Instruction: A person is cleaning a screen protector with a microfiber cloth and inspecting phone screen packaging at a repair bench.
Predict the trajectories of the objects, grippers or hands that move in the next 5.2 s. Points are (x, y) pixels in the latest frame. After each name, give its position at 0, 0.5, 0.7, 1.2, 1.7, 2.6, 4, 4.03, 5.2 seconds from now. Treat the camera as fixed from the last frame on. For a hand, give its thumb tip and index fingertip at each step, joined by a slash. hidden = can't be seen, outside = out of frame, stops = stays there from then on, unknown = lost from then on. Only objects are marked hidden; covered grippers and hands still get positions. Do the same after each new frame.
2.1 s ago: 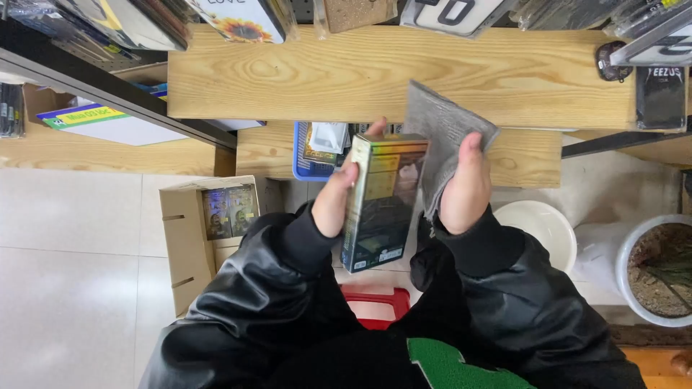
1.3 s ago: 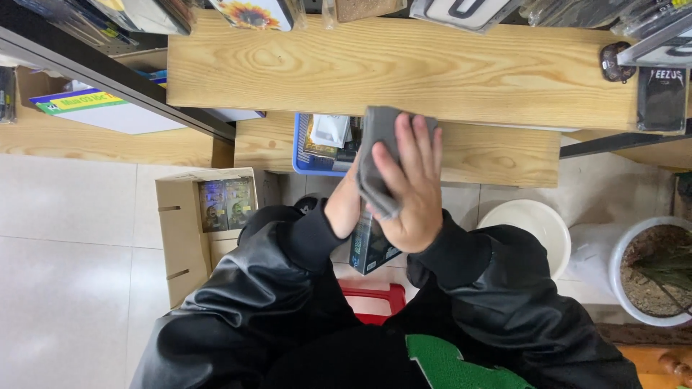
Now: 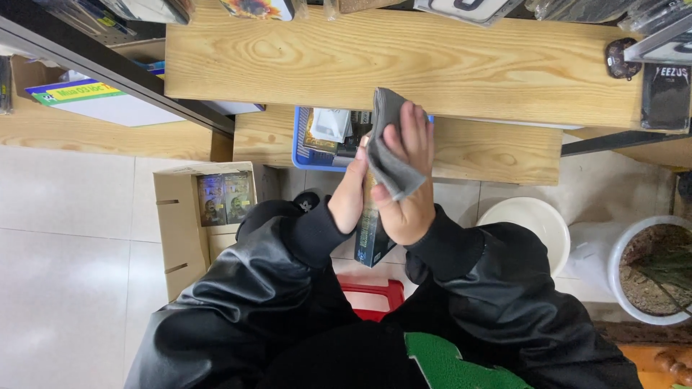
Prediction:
holographic screen protector box: (374, 203) (349, 170) (335, 150) (369, 208) (358, 166) (339, 150) (381, 208) (381, 206) (348, 145)
gray microfiber cloth: (393, 146) (422, 146) (338, 232) (401, 149) (355, 228) (350, 244) (421, 148) (422, 148) (398, 195)
left hand: (361, 146)/(386, 133) (328, 124)/(345, 98) (302, 111)/(327, 100) (362, 139)/(373, 126) (333, 125)/(343, 114) (303, 106)/(312, 103) (399, 175)/(384, 119) (406, 184)/(385, 120) (320, 124)/(332, 87)
right hand: (375, 190)/(389, 126) (441, 189)/(387, 105) (349, 293)/(321, 243) (406, 184)/(388, 136) (347, 248)/(335, 224) (343, 276)/(330, 246) (420, 160)/(415, 118) (419, 160)/(414, 118) (387, 227)/(378, 175)

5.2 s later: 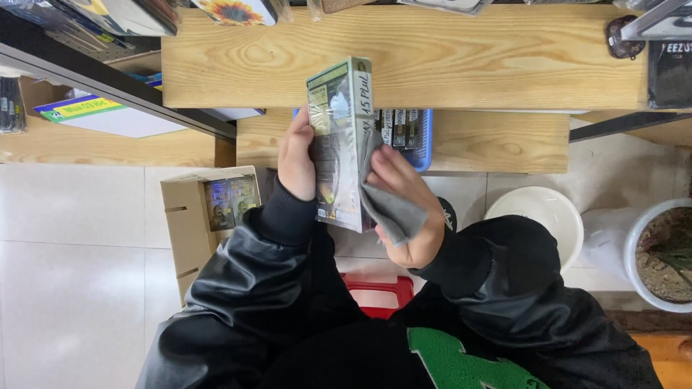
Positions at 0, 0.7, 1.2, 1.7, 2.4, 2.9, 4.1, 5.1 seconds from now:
holographic screen protector box: (341, 146) (349, 153) (370, 182) (308, 127) (372, 179) (345, 151) (372, 181) (348, 152)
gray microfiber cloth: (387, 194) (397, 170) (408, 142) (365, 203) (418, 145) (419, 152) (420, 147) (417, 163)
left hand: (311, 126)/(321, 89) (316, 119)/(323, 98) (346, 136)/(351, 109) (266, 108)/(273, 88) (344, 141)/(342, 108) (304, 115)/(319, 98) (341, 148)/(343, 113) (320, 137)/(344, 110)
right hand: (377, 227)/(366, 176) (385, 214)/(382, 147) (402, 192)/(394, 123) (364, 252)/(351, 188) (406, 180)/(413, 112) (446, 170)/(418, 114) (410, 184)/(413, 115) (430, 190)/(408, 120)

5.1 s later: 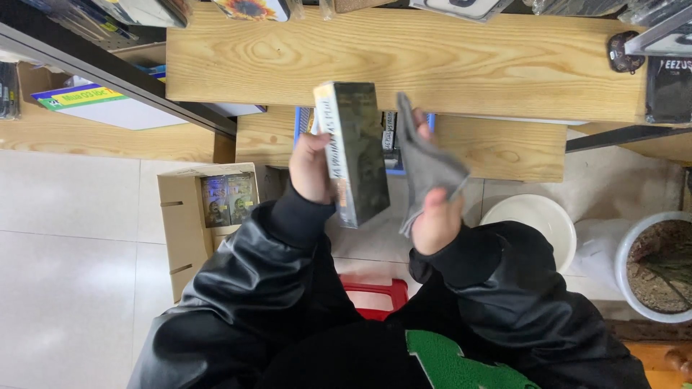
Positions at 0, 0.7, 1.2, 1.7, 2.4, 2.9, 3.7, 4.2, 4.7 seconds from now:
holographic screen protector box: (353, 151) (380, 204) (349, 150) (378, 197) (349, 148) (374, 208) (380, 202) (393, 193) (391, 189)
gray microfiber cloth: (426, 164) (399, 148) (354, 208) (400, 144) (350, 216) (397, 168) (421, 194) (436, 167) (439, 166)
left hand: (325, 136)/(350, 110) (357, 141)/(391, 141) (308, 124)/(355, 109) (375, 165)/(395, 121) (312, 128)/(352, 115) (354, 161)/(388, 133) (390, 217)/(405, 159) (383, 218)/(402, 154) (385, 209)/(399, 151)
right hand: (439, 192)/(419, 122) (392, 178)/(394, 118) (340, 275)/(313, 212) (394, 176)/(399, 111) (321, 272)/(306, 222) (361, 224)/(365, 160) (449, 250)/(396, 191) (464, 198)/(416, 155) (463, 180)/(420, 153)

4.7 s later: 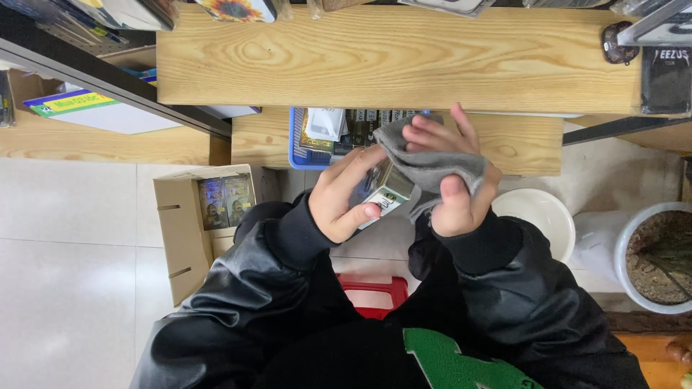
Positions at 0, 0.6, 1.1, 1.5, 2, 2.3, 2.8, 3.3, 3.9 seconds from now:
holographic screen protector box: (382, 189) (384, 189) (384, 189) (385, 191) (333, 144) (340, 147) (382, 197) (309, 130) (311, 120)
gray microfiber cloth: (428, 164) (420, 169) (420, 166) (431, 153) (408, 156) (350, 195) (414, 130) (407, 163) (406, 176)
left hand: (375, 209)/(389, 150) (380, 205)/(393, 150) (382, 204)/(393, 150) (375, 207)/(392, 150) (287, 118)/(322, 94) (304, 123)/(352, 110) (372, 147)/(402, 151) (296, 134)/(291, 89) (324, 152)/(316, 107)
right hand: (452, 179)/(409, 152) (436, 214)/(395, 165) (433, 203)/(398, 158) (445, 163)/(410, 133) (400, 196)/(394, 136) (328, 241)/(314, 188) (429, 129)/(410, 86) (443, 142)/(399, 122) (436, 170)/(423, 133)

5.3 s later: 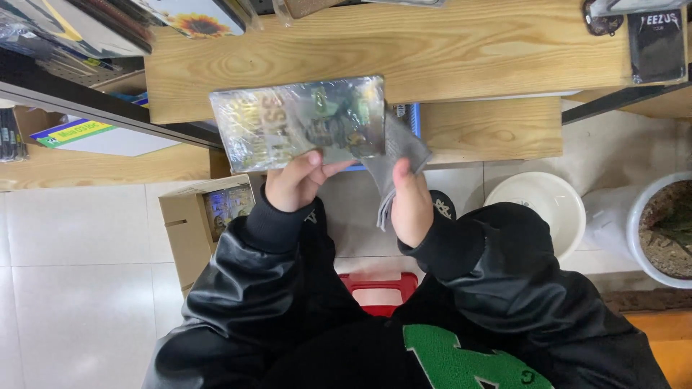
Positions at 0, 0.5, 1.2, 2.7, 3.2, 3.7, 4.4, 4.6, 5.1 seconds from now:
holographic screen protector box: (298, 123) (315, 140) (317, 139) (339, 144) (324, 138) (329, 134) (352, 137) stops
gray microfiber cloth: (395, 157) (401, 160) (413, 131) (450, 103) (538, 59) (534, 63) (530, 57) (525, 55) (503, 60)
left hand: (342, 165)/(339, 124) (340, 166)/(308, 118) (331, 165)/(309, 126) (360, 163)/(346, 131) (349, 160)/(323, 121) (352, 157)/(329, 124) (361, 170)/(349, 128) (351, 165)/(336, 132) (343, 155)/(332, 124)
right hand: (398, 152)/(391, 129) (404, 150)/(380, 128) (462, 107)/(411, 77) (498, 77)/(474, 59) (559, 51)/(561, 47) (621, 48)/(623, 20) (482, 60)/(486, 44) (477, 42)/(473, 33) (425, 203)/(433, 224)

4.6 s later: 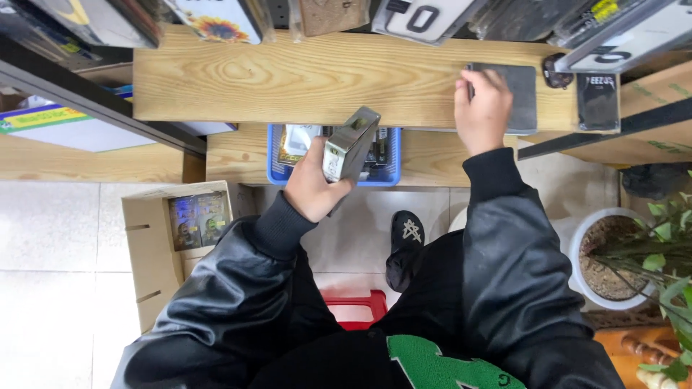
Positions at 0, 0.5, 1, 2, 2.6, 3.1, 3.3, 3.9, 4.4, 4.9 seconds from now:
holographic screen protector box: (350, 153) (352, 152) (360, 159) (344, 160) (334, 160) (347, 168) (360, 165) (361, 164) (346, 179) (342, 158)
left hand: (348, 179)/(336, 147) (344, 169)/(337, 139) (343, 177)/(339, 138) (349, 178)/(355, 130) (343, 183)/(357, 132) (350, 187)/(369, 137) (366, 194)/(359, 130) (368, 192)/(370, 152) (373, 196)/(330, 169) (361, 163)/(332, 129)
right hand: (464, 82)/(461, 74) (432, 215)/(438, 235) (488, 246)/(484, 277) (386, 164)/(388, 151) (387, 168)/(385, 133) (415, 162)/(397, 122) (416, 153)/(406, 111) (394, 194)/(379, 202) (364, 261)/(369, 242) (371, 206)/(375, 177)

